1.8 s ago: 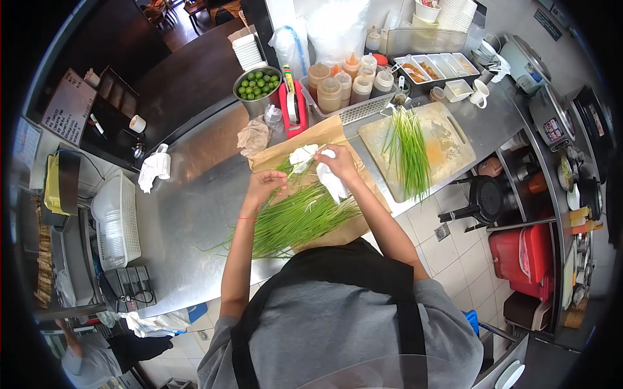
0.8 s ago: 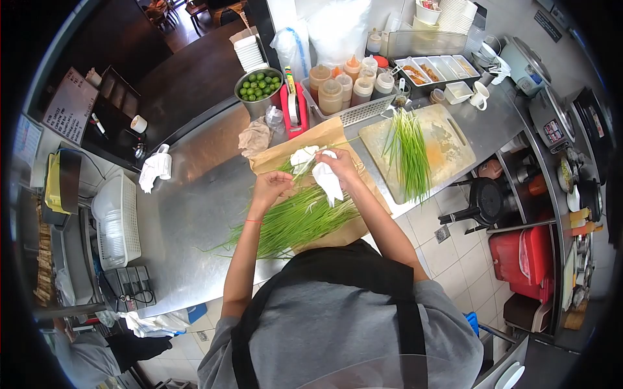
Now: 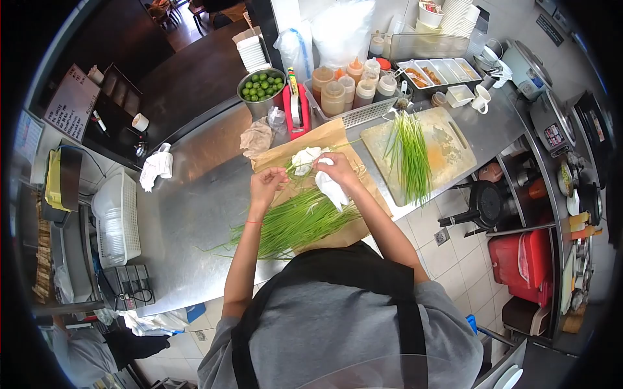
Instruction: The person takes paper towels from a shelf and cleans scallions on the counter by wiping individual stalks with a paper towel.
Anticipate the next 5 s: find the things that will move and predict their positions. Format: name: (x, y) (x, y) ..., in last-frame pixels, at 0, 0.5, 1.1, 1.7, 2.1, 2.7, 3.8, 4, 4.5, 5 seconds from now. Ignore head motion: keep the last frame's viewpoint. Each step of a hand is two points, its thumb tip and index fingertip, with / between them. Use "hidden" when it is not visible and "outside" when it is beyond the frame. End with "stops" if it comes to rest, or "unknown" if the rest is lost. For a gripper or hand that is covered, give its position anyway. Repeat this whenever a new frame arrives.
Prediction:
white paper towel: (331, 189) (329, 161) (325, 161) (358, 171) (350, 173) (361, 166) (303, 183) (312, 174) (299, 177) (336, 152)
single scallion stalk: (286, 172) (283, 171) (283, 171) (288, 172) (295, 166) (290, 163) (290, 183) (290, 190) (291, 208) (291, 179)
left hand: (282, 173)/(284, 170) (279, 172)/(282, 169) (282, 172)/(286, 167) (286, 172)/(289, 171) (299, 163)/(301, 165) (291, 162)/(292, 161) (298, 164)/(300, 159) (298, 166)/(299, 162) (300, 169)/(293, 156) (297, 172)/(293, 161)
right hand: (315, 166)/(314, 165) (326, 164)/(327, 160) (325, 167)/(322, 162) (329, 163)/(317, 154) (321, 169)/(304, 154) (327, 167)/(321, 158) (307, 154)/(306, 154) (313, 150)/(311, 149) (305, 157)/(301, 157) (342, 130)/(336, 132)

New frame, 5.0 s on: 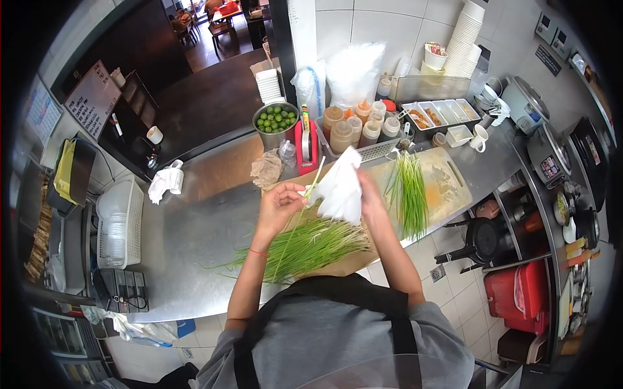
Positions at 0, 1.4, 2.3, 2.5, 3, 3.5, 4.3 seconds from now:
white paper towel: (342, 187) (334, 195) (336, 185) (355, 174) (311, 223) (309, 236) (374, 267)
single scallion stalk: (301, 208) (310, 221) (307, 220) (301, 209) (308, 179) (278, 183) (255, 157)
left hand: (307, 202)/(303, 192) (314, 208)/(308, 196) (313, 207)/(304, 193) (302, 202)/(293, 189) (291, 184)/(291, 174) (254, 147)/(265, 150) (206, 111)/(217, 105)
right hand: (349, 167)/(343, 169) (344, 168)/(341, 170) (347, 159)/(343, 154) (364, 150)/(359, 147) (306, 194)/(305, 198) (292, 207)/(297, 212) (366, 243)/(367, 243)

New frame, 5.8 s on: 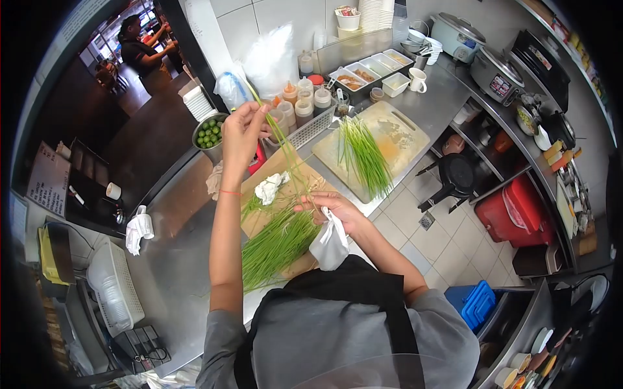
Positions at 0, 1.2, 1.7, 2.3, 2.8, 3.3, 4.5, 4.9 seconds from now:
white paper towel: (330, 242) (329, 205) (490, 268) (539, 208) (555, 266) (578, 255) (561, 332) (561, 336)
single scallion stalk: (282, 144) (323, 130) hidden hidden hidden hidden hidden hidden
left hand: (265, 108)/(269, 111) (318, 106)/(320, 100) (357, 136)/(348, 127) (520, 169)/(519, 166) (551, 249)/(553, 254) (563, 247)/(562, 248) unknown
right hand: (311, 197)/(301, 199) (323, 167)/(318, 162) (502, 251)/(499, 248) (546, 195)/(543, 198) (560, 282)/(559, 278) (581, 264)/(581, 261) (561, 342)/(559, 341) (559, 345)/(558, 344)

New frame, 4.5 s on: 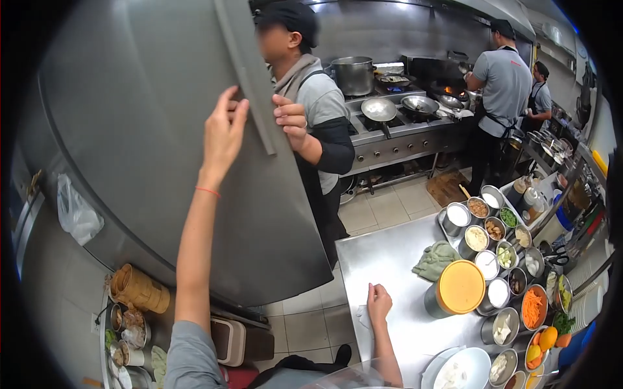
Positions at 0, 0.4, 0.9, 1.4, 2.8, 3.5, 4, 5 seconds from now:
white paper towel: (363, 317) (366, 306) (363, 295) (364, 296) outside hidden hidden hidden
left hand: (244, 105)/(237, 95) (213, 131)/(201, 126) (120, 314)/(90, 286) (121, 316)/(90, 285) (289, 160)/(275, 131) unknown
right hand: (373, 286)/(373, 293) (374, 275)/(374, 282) (367, 267)/(368, 274) (367, 269)/(368, 275) (393, 360)/(383, 362) unknown

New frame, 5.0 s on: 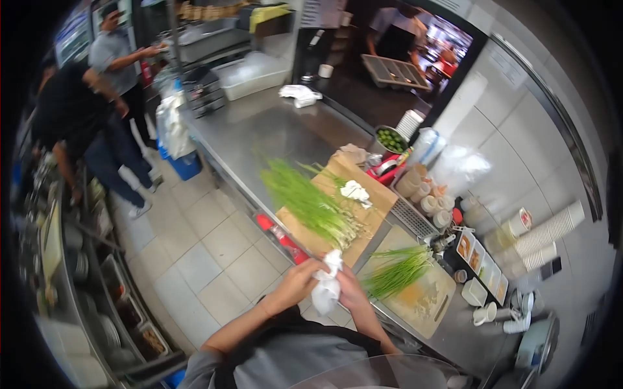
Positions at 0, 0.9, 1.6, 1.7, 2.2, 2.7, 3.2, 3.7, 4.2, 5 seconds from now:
white paper towel: (327, 283) (351, 188) (351, 190) (355, 200) (354, 202) (368, 191) (375, 258) (347, 235) (355, 212) (361, 213)
left hand: (318, 280)/(325, 272) (286, 117)/(282, 118) (283, 117)/(278, 119) (284, 116)/(278, 119) (284, 113)/(282, 116) (288, 120)/(287, 122) (333, 204)/(335, 201) (342, 205)/(341, 205) (347, 195)/(345, 198) (345, 200)/(344, 204)
right hand: (330, 270)/(324, 258) (364, 185)/(357, 185) (353, 186)/(360, 190) (354, 196)/(368, 201) (351, 198)/(367, 204) (364, 199)/(370, 196) (373, 256)/(384, 265) (354, 227)/(355, 229) (360, 211)/(367, 217) (368, 210)/(368, 212)

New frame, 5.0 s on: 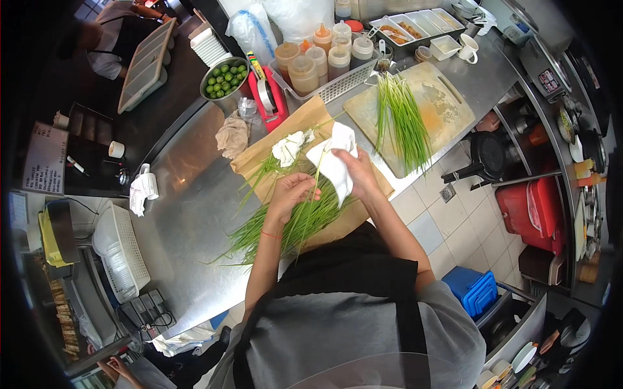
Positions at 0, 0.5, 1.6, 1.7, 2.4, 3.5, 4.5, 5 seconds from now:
white paper towel: (334, 160) (374, 114) (310, 155) (312, 157) (313, 166) (301, 173) (291, 182) (320, 193)
single scallion stalk: (313, 193) (303, 188) (294, 155) (295, 155) (299, 167) (288, 166) (275, 156) (198, 156)
left hand: (312, 180)/(315, 181) (299, 179)/(301, 179) (296, 155)/(295, 150) (298, 156)/(296, 151) (299, 168)/(298, 166) (291, 166)/(291, 164) (270, 148)/(273, 146) (147, 150)/(151, 146)
right hand: (334, 152)/(334, 148) (371, 111)/(371, 107) (314, 144)/(306, 146) (313, 149)/(306, 149) (308, 156)/(306, 150) (296, 164)/(295, 152) (278, 172)/(276, 164) (304, 190)/(304, 179)

